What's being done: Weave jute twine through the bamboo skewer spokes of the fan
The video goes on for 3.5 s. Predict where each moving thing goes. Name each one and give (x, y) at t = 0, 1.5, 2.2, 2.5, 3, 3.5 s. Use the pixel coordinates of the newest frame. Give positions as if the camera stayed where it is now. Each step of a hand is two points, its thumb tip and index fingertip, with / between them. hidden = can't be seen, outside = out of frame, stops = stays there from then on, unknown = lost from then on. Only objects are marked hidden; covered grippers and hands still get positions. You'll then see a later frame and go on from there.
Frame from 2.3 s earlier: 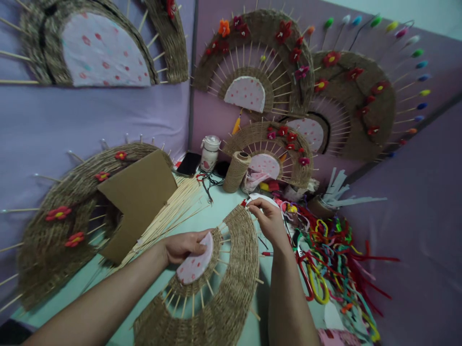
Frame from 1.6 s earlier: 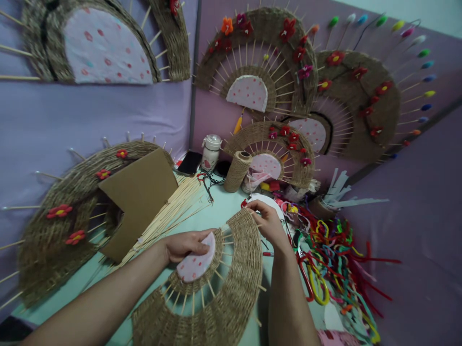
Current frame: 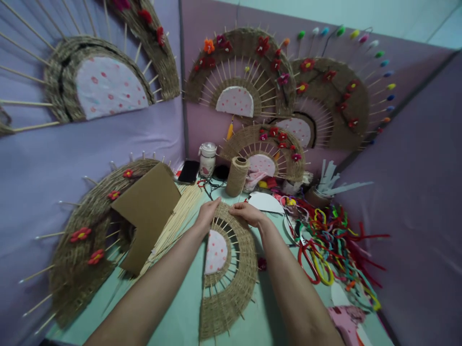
woven jute fan with plain rim and dotted centre: (232, 264) (233, 276) (234, 275) (232, 273) (232, 266) (240, 265)
left hand: (223, 196)/(222, 204) (218, 209)/(220, 207) (217, 210)/(220, 209) (213, 208)/(217, 206) (208, 208)/(210, 206) (212, 207)/(208, 203)
right hand: (228, 212)/(231, 215) (238, 201)/(237, 205) (238, 208)/(240, 213) (235, 211)/(235, 216) (228, 218)/(226, 217) (226, 226)/(229, 214)

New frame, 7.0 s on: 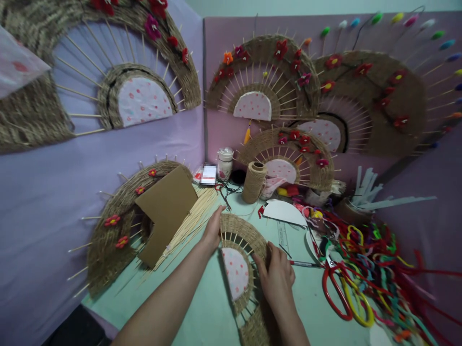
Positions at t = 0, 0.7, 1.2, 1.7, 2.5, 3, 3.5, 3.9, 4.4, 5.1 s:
spool of jute twine: (253, 182) (253, 182) (253, 181) (251, 182) (252, 201) (247, 225) (240, 222) (222, 204) (216, 201) (226, 207)
right hand: (258, 252)/(268, 243) (265, 240)/(271, 227) (265, 180)/(261, 174) (252, 175)/(257, 170) (271, 205)/(274, 196) (288, 204)/(259, 196) (279, 204)/(285, 217) (309, 196)/(313, 213) (339, 208)/(340, 222) (265, 206)/(269, 197)

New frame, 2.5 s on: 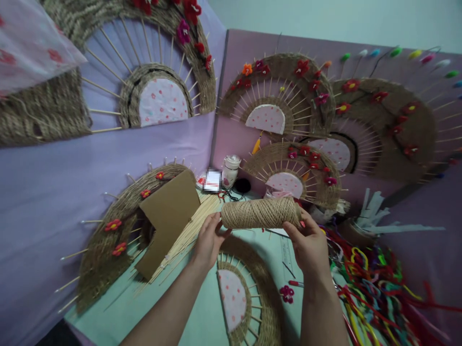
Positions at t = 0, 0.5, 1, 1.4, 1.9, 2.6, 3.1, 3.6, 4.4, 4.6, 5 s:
spool of jute twine: (260, 213) (253, 239) (245, 235) (227, 214) (221, 210) (231, 217) (232, 222) (222, 209) (242, 232) (230, 217) (232, 226)
left hand: (219, 214)/(222, 214) (215, 214)/(221, 214) (212, 213)/(217, 213) (200, 213)/(205, 212) (195, 212)/(197, 208) (200, 214)/(205, 213) (197, 211)/(204, 208) (194, 214)/(200, 212) (208, 213)/(211, 215) (199, 213)/(203, 213) (201, 212)/(204, 210)
right hand: (284, 222)/(287, 213) (307, 225)/(271, 211) (294, 222)/(299, 237) (323, 216)/(326, 234) (352, 231)/(353, 246) (276, 222)/(280, 212) (300, 213)/(299, 227) (349, 228)/(344, 236) (274, 219)/(269, 224) (333, 219)/(325, 218) (384, 244)/(398, 236)

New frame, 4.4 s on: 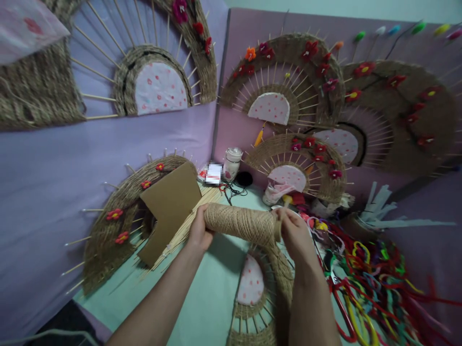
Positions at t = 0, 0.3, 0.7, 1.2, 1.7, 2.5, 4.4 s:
spool of jute twine: (242, 224) (230, 209) (232, 218) (225, 204) (243, 228) (234, 218) (262, 184)
left hand: (208, 205)/(211, 206) (199, 205)/(203, 204) (201, 203)/(204, 202) (196, 204)/(200, 202) (210, 204)/(216, 206) (203, 200)/(206, 200) (274, 175)/(269, 175)
right hand: (275, 211)/(270, 216) (335, 212)/(327, 211) (389, 237)/(404, 229) (295, 219)/(302, 213) (251, 218)/(250, 225) (271, 236)/(272, 249) outside

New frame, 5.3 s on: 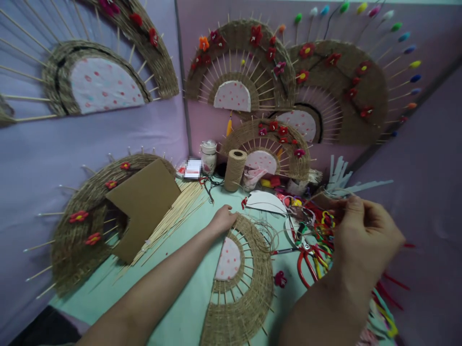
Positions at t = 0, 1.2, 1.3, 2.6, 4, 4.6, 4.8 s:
woven jute fan with plain rim and dotted centre: (243, 274) (202, 250) (203, 251) (220, 281) (218, 238) stops
left hand: (241, 215)/(237, 213) (216, 181)/(217, 190) (218, 182)/(219, 189) (224, 211)/(226, 216) (225, 171)/(231, 175) (215, 167)/(224, 170) (212, 164)/(220, 167)
right hand: (351, 200)/(339, 202) (256, 204)/(252, 202) (272, 200)/(268, 199) (237, 219)/(241, 230) (255, 198)/(247, 194) (264, 195)/(251, 199) (264, 194)/(253, 198)

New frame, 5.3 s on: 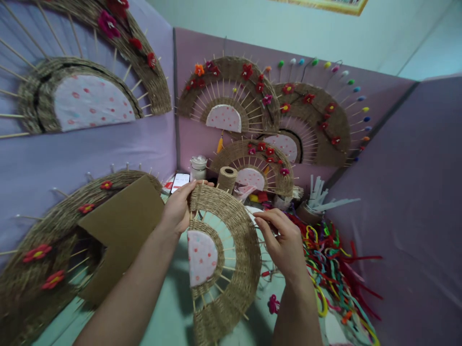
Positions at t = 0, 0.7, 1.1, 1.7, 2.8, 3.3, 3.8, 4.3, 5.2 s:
woven jute fan with plain rim and dotted centre: (222, 258) (227, 263) (232, 264) (248, 234) (236, 228) (228, 215) (229, 215) (224, 206) (218, 200)
left hand: (198, 182)/(206, 180) (206, 185)/(214, 187) (207, 186)/(215, 188) (239, 213)/(231, 215) (224, 200)/(219, 203) (214, 191)/(210, 194) (210, 190)/(207, 193) (205, 185)/(201, 189) (194, 187)/(195, 187)
right hand: (259, 219)/(253, 219) (254, 220)/(259, 230) (256, 219)/(257, 227) (280, 213)/(281, 218) (279, 208)/(264, 207) (272, 210)/(265, 209) (275, 210)/(263, 205) (266, 211)/(260, 210) (266, 211)/(255, 210)

